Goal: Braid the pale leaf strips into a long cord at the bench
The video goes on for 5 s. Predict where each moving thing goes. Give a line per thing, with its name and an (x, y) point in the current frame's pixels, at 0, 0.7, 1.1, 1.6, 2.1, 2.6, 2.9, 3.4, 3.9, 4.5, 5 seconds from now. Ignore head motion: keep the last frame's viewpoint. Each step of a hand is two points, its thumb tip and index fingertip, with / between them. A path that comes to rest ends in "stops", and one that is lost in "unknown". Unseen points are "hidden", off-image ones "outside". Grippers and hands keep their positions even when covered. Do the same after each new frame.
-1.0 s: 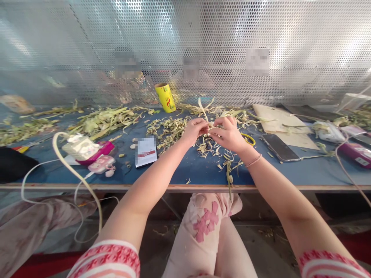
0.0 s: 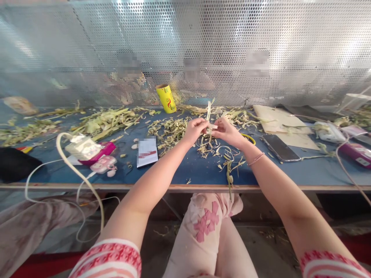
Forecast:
left hand: (210, 121)/(209, 127) (215, 127)/(212, 132) (218, 132)/(215, 136) (219, 131)/(214, 132) (215, 122)/(214, 128) (213, 121)/(210, 125) (213, 120)/(210, 126) (213, 120)/(209, 124) (209, 122)/(207, 120) (208, 126)/(209, 123) (207, 125)/(210, 124)
right hand: (210, 133)/(216, 126) (215, 126)/(215, 124) (215, 125)/(213, 126) (215, 123)/(213, 125) (214, 126)/(213, 124) (216, 126)/(213, 124) (219, 125)/(212, 128) (222, 118)/(215, 124) (215, 122)/(219, 124) (211, 141)/(213, 130) (209, 135)/(212, 134)

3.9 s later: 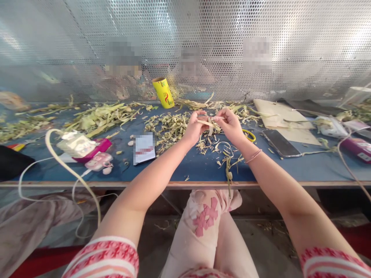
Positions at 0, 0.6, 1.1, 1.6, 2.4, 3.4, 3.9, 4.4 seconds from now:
left hand: (208, 117)/(205, 114) (207, 121)/(207, 118) (206, 119)/(208, 119) stops
right hand: (214, 116)/(218, 118) (209, 137)/(211, 125) (208, 130)/(211, 129) (213, 118)/(218, 121) (213, 118)/(220, 126) (215, 118)/(220, 123) (213, 117)/(217, 121) (223, 111)/(216, 118)

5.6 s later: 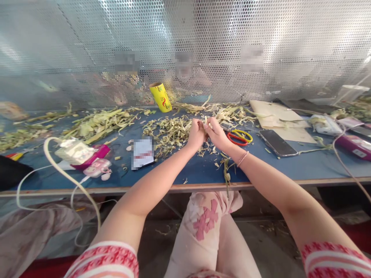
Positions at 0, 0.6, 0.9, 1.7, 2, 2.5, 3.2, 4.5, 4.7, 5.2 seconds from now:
pale leaf strip braid: (205, 124) (214, 123) (209, 123) stops
left hand: (205, 120)/(202, 124) (213, 126)/(210, 127) (196, 115)/(195, 120) (209, 116)/(208, 126) (212, 120)/(207, 125) (209, 123)/(207, 126) (210, 125)/(208, 128) (211, 126)/(211, 133) (212, 127)/(212, 132) (211, 123)/(209, 131)

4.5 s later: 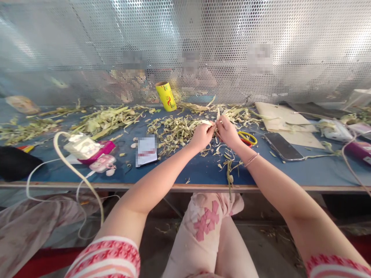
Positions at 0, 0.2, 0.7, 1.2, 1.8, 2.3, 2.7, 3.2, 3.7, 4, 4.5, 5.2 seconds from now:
right hand: (216, 122)/(218, 126) (217, 121)/(219, 125) (218, 118)/(222, 122) (218, 118)/(221, 122) (220, 114)/(220, 117) (220, 114)/(220, 116) (219, 115)/(219, 117) (219, 115)/(221, 119) (214, 117)/(218, 126) (214, 118)/(217, 124) (215, 117)/(221, 124) (215, 117)/(222, 125)

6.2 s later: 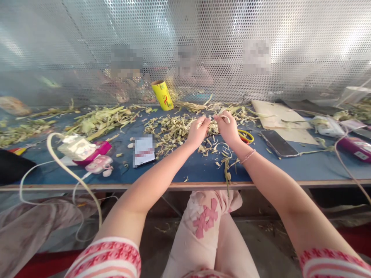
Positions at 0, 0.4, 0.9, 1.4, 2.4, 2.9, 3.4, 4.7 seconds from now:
right hand: (213, 115)/(221, 123) (213, 115)/(221, 121) (212, 113)/(220, 121) (213, 112)/(221, 120) (214, 115)/(219, 125) (213, 115)/(217, 124) (220, 115)/(218, 116) (209, 127)/(206, 127)

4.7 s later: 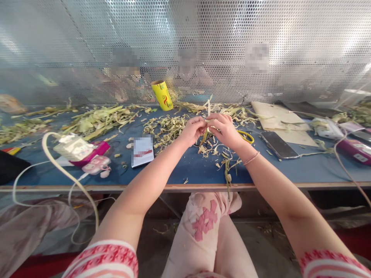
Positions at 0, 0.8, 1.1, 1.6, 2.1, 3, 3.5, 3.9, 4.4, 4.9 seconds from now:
left hand: (209, 123)/(203, 126) (215, 126)/(211, 125) (215, 126)/(212, 126) (206, 119)/(206, 122) (214, 127)/(209, 129) (211, 117)/(208, 129) (210, 115)/(207, 129) (210, 114)/(208, 128) (211, 121)/(208, 127) (205, 115)/(205, 122)
right hand: (209, 128)/(206, 128) (212, 121)/(215, 120) (213, 121)/(214, 122) (215, 120)/(218, 117) (215, 120)/(217, 116) (211, 124)/(210, 122) (210, 124)/(209, 122) (210, 124)/(210, 121) (211, 123)/(211, 120) (215, 120)/(217, 118)

